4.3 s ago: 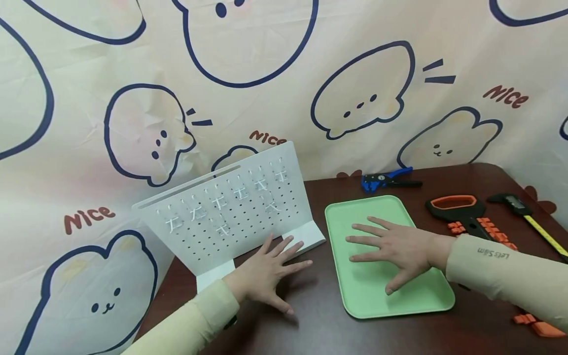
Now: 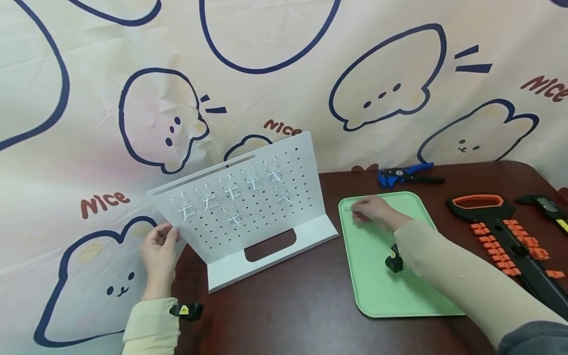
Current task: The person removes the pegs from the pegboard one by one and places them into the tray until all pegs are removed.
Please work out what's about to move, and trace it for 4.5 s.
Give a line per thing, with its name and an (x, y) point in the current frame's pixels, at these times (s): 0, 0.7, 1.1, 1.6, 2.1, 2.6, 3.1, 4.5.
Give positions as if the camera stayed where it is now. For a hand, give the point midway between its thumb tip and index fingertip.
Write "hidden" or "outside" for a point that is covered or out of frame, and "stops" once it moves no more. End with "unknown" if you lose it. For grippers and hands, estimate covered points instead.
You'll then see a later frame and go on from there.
white pegboard hook: (275, 175) (275, 175) (275, 174) (306, 167) (358, 173) (374, 195) (376, 195) (371, 196)
right hand: (344, 207) (277, 178) (268, 180) (297, 181) (349, 185) (369, 204) stops

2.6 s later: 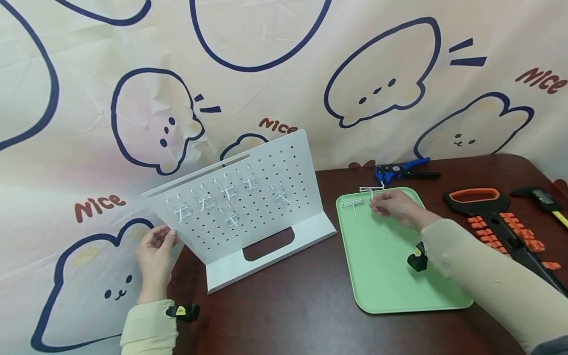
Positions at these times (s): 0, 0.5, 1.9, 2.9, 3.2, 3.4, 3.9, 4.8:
white pegboard hook: (371, 191) (373, 192) (368, 193) (364, 202) stops
white pegboard hook: (248, 181) (248, 181) (248, 181) (248, 181) (248, 181) (248, 181) (248, 181) (263, 177)
right hand: (366, 200) (366, 202) (367, 204) (364, 210) (336, 189) (296, 181) (256, 183) (259, 188)

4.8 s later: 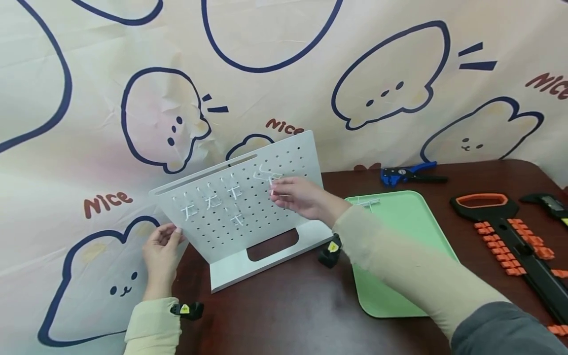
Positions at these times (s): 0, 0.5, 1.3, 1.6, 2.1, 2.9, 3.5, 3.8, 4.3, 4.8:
white pegboard hook: (269, 177) (339, 161) (383, 190) (383, 197) (383, 201) stops
right hand: (265, 188) (334, 174) (380, 198) (379, 205) (381, 209) (380, 215) (327, 192) (283, 187) (244, 191) (233, 194)

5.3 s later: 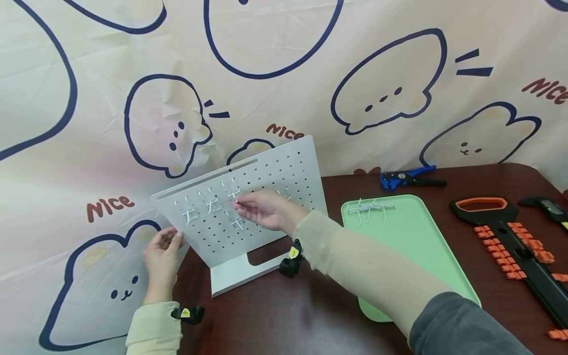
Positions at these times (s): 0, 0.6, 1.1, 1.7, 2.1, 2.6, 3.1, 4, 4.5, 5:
white pegboard hook: (234, 195) (258, 182) (353, 171) (395, 183) (395, 195) (396, 203) (397, 205) hidden hidden (397, 206)
right hand: (229, 199) (260, 195) (352, 182) (394, 192) (395, 202) (394, 212) (394, 214) (326, 183) (283, 177) (226, 200)

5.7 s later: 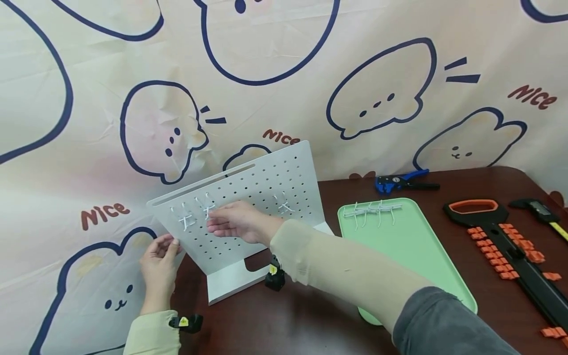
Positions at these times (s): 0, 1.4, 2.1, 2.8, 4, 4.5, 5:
white pegboard hook: (209, 209) (218, 209) (335, 175) (398, 190) (404, 206) stops
right hand: (201, 218) (216, 225) (333, 190) (394, 201) (399, 215) (393, 203) (324, 190)

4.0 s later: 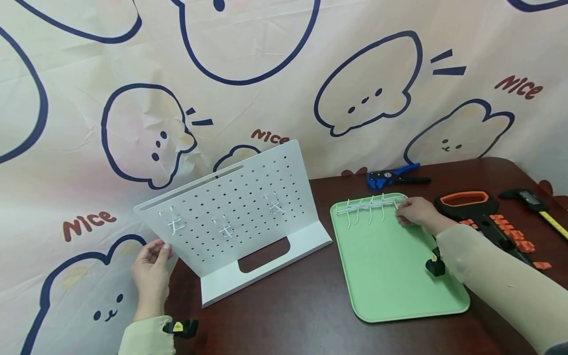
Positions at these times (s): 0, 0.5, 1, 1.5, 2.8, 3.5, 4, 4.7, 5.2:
white pegboard hook: (174, 222) (174, 222) (174, 222) (174, 222) (174, 223) (192, 220) (290, 188) (359, 213) (359, 228)
right hand: (391, 211) (385, 199) (315, 189) (257, 189) (164, 233) (194, 238) (288, 205) (355, 221) (356, 240)

